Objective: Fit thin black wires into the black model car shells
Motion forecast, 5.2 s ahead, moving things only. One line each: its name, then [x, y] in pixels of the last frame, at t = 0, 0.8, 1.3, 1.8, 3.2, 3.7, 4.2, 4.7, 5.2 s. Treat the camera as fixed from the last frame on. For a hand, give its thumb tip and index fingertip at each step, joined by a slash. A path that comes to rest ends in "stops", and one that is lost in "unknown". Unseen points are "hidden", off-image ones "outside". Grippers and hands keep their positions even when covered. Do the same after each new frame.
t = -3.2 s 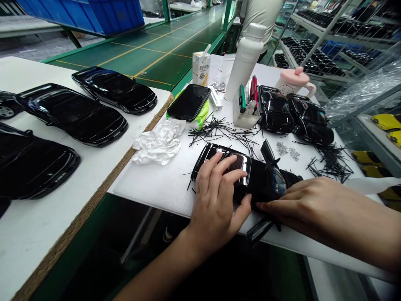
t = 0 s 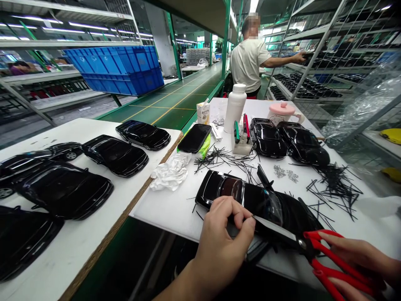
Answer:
translucent glue bottle: [377, 209] [385, 197] [314, 250] [273, 245] [298, 254] outside [381, 206] stops
black tweezers: hidden [324, 230] [324, 230] [324, 230] [324, 230] [324, 230] [324, 230] [341, 194] [312, 193]
short thin black wire: [252, 216] [234, 204] [233, 208] [233, 212] [232, 212] [233, 210] [245, 212] [260, 215] [264, 216]
left hand: [249, 219]/[236, 232] [226, 208]/[223, 220] [227, 212]/[225, 225] [228, 215]/[224, 231] [227, 215]/[224, 230] [223, 212]/[222, 225] unknown

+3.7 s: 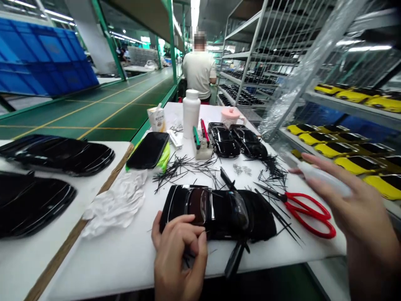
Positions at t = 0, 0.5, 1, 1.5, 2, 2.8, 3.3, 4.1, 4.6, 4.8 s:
translucent glue bottle: [324, 179] [303, 184] stops
black tweezers: [279, 217] [279, 217] [283, 184] [269, 194] [289, 210] [290, 209] [274, 211] [282, 237] [276, 237] [275, 236]
short thin black wire: [206, 231] [219, 230] [234, 228] [236, 227] [237, 227] [239, 230] hidden hidden hidden hidden
right hand: [306, 185]/[302, 167] [303, 187]/[307, 181] [290, 203]/[290, 199] [263, 221]/[253, 203] [252, 225]/[249, 224] [251, 227]/[248, 227] [248, 239]/[252, 245] [241, 243]/[244, 246] [240, 244]/[241, 245] [239, 243]/[240, 245]

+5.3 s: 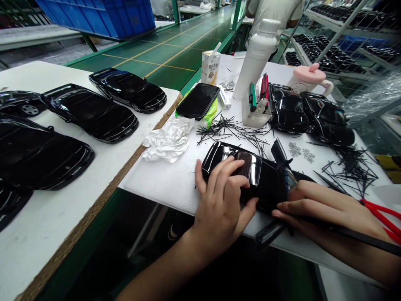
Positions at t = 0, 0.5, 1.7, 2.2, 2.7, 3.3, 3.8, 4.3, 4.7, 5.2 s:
black model car with open doors: [262, 177] [255, 175] [252, 177] [253, 177] [253, 177] [253, 177] [255, 180] [261, 187] [261, 189] [264, 191]
black tweezers: [341, 231] [315, 213] [321, 225] [321, 220] [321, 226] [323, 228] [342, 221] [326, 186] [337, 194] [337, 194]
thin metal pick: hidden hidden hidden hidden hidden hidden hidden hidden [261, 99] [317, 66]
left hand: [252, 195]/[249, 190] [249, 193]/[245, 189] [248, 196]/[245, 191] [246, 196]/[246, 193] [248, 197]/[246, 193] [247, 197]/[245, 193] [247, 198]/[246, 196] [243, 196]/[242, 196] [236, 196]/[240, 196] [241, 196]/[257, 179]
right hand: [279, 217]/[282, 221] [273, 207]/[276, 217] [278, 213]/[282, 222] [274, 211]/[279, 218] [279, 215]/[284, 224] [277, 214]/[283, 223] [282, 215]/[290, 222] [342, 207]/[352, 207] [258, 99]/[264, 93] [354, 17]/[344, 50]

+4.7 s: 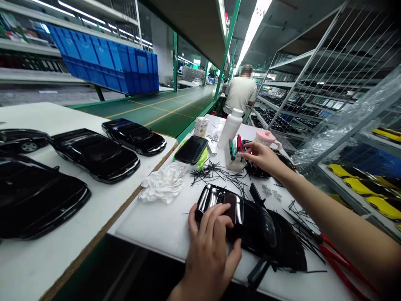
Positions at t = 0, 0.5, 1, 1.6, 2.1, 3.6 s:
thin metal pick: [241, 154] [269, 141] [287, 220] [274, 236] [271, 236] [273, 155]
left hand: [231, 235]/[234, 234] [235, 235]/[246, 217] [240, 236]/[242, 210] [240, 237]/[242, 210] [241, 238]/[242, 210] [258, 296]/[240, 221]
right hand: [239, 154]/[243, 149] [278, 125]/[280, 135] [298, 198]/[303, 210] [287, 230]/[293, 242] [280, 232]/[286, 242] [283, 148]/[290, 158]

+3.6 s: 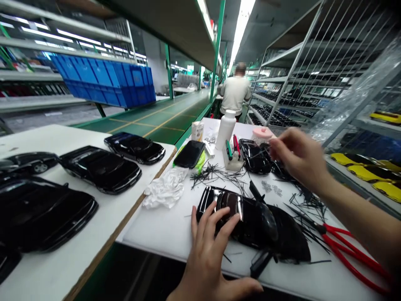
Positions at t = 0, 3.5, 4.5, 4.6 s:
black model car with open doors: [254, 222] [246, 229] [225, 226] [226, 220]
black tweezers: [306, 222] [319, 241] [312, 221] [320, 223]
left hand: [261, 289]/[238, 219] [255, 264]/[230, 225] [218, 266]/[209, 234] [218, 258]/[210, 225]
right hand: [270, 145]/[279, 153] [303, 226]/[283, 228] [288, 227]/[284, 228] [293, 230]/[290, 232]

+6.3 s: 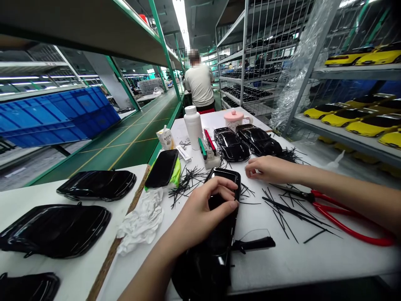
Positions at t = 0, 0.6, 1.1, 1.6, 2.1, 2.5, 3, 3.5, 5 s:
tiny silver part: hidden [245, 170] [242, 191] [240, 194] [241, 194] [240, 194] [240, 196] [239, 197] hidden
left hand: [237, 202]/[237, 191] [238, 197]/[234, 188] [239, 199]/[236, 192] [241, 203]/[237, 194] [241, 203]/[237, 193] [241, 203]/[237, 195] [240, 204]/[238, 195] [241, 204]/[239, 194] [233, 208]/[237, 203]
right hand: [251, 176]/[251, 180] [245, 179]/[248, 180] [243, 196]/[245, 195] [241, 198]/[243, 197] [241, 191]/[245, 197] [242, 199]/[246, 198] [237, 200]/[244, 200] [236, 200]/[243, 200] [248, 201]/[244, 197]

